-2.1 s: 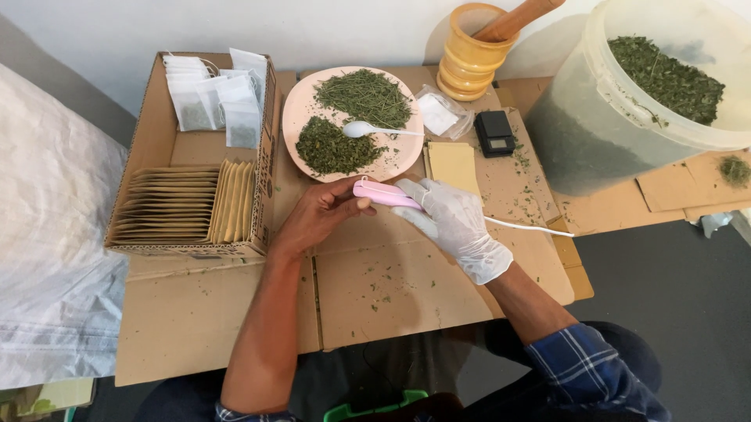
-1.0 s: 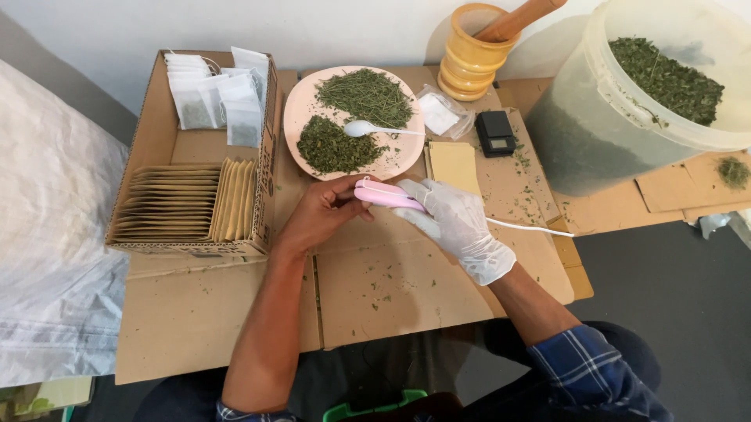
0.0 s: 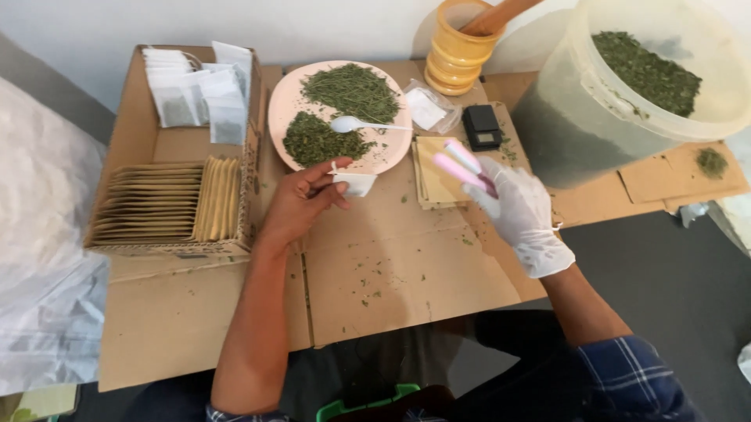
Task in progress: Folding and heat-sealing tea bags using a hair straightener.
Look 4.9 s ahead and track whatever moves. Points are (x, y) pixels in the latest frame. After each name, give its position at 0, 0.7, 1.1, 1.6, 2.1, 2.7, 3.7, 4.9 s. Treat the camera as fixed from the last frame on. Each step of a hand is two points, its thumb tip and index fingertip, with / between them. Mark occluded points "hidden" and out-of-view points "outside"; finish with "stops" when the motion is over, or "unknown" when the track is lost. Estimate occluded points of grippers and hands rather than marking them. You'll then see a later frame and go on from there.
pink hair straightener: (475, 176) (526, 188) (523, 187) (516, 189) stops
white tea bag with string: (354, 184) (355, 182) (356, 183) (357, 185) (356, 184) (361, 191) (375, 222) (365, 208)
kraft paper sachet: (440, 171) (440, 171) (440, 171) (440, 171) (442, 166) (461, 141) (367, 236) (357, 239)
left hand: (344, 188)/(347, 157) (347, 188)/(348, 160) (348, 188)/(349, 160) (348, 189)/(351, 163) (348, 188)/(351, 163) (346, 191)/(353, 179) (371, 209)/(380, 200) (375, 212)/(381, 206)
right hand: (469, 192)/(477, 164) (499, 200)/(518, 179) (497, 201)/(519, 181) (449, 208)/(452, 184) (456, 195)/(453, 191) (483, 159)/(481, 146) (396, 210)/(390, 210) (378, 214)/(370, 186)

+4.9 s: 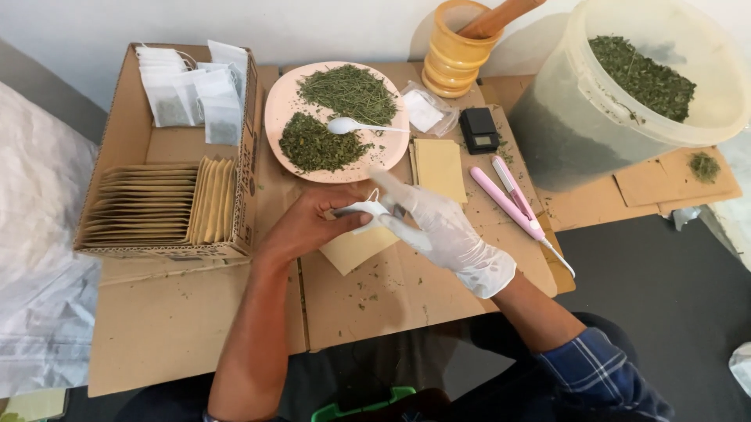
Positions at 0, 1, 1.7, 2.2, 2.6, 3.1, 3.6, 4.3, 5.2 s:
white tea bag with string: (365, 211) (365, 204) (516, 149) (440, 210) (400, 226) (385, 219) (400, 217) (403, 223) (413, 225)
kraft paper sachet: (358, 244) (358, 232) (350, 208) (357, 219) (357, 221) (356, 197) (369, 191) (373, 190) (382, 210)
left hand: (374, 215)/(381, 210) (371, 206)/(380, 199) (332, 188)/(350, 190) (353, 190)/(358, 184) (352, 187)/(361, 185) (367, 187)/(355, 151) (391, 202)/(384, 167) (395, 203)/(391, 180) (408, 221)/(397, 186)
right hand: (378, 217)/(370, 189) (376, 209)/(371, 200) (525, 143)/(537, 93) (448, 194)/(432, 191) (388, 204)/(390, 193) (374, 199)/(379, 188) (384, 189)/(394, 190) (384, 198)/(399, 202) (399, 197)/(409, 216)

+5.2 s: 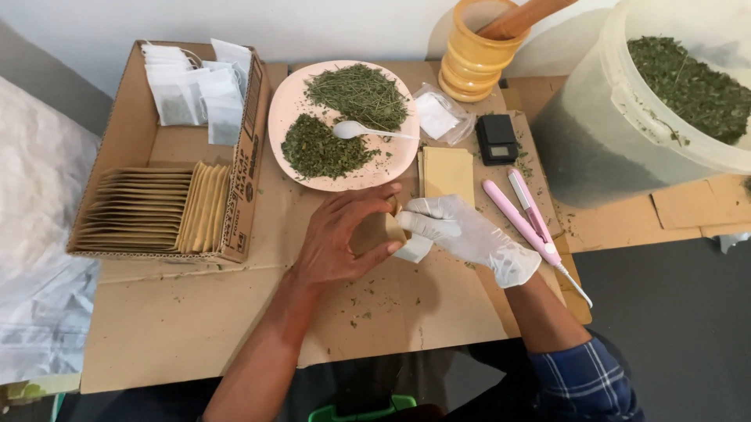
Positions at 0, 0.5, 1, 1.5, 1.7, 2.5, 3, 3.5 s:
white tea bag with string: (413, 246) (417, 240) (402, 248) (401, 266) (395, 265) (399, 262) (404, 266) (409, 266)
kraft paper sachet: (379, 229) (385, 218) (389, 220) (396, 234) (393, 234) (391, 234) stops
left hand: (404, 246)/(393, 207) (390, 244)/(388, 178) (378, 230)/(392, 191) (396, 239)/(403, 202) (398, 238)/(407, 205) (398, 235)/(405, 202) (399, 241)/(401, 207) (408, 246)/(393, 201)
right hand: (399, 215)/(410, 235) (405, 220)/(402, 222) (404, 217)/(390, 213) (380, 237)/(369, 231) (396, 228)/(394, 234) (396, 225)/(388, 218) (398, 240)/(383, 221) (413, 245)/(384, 228)

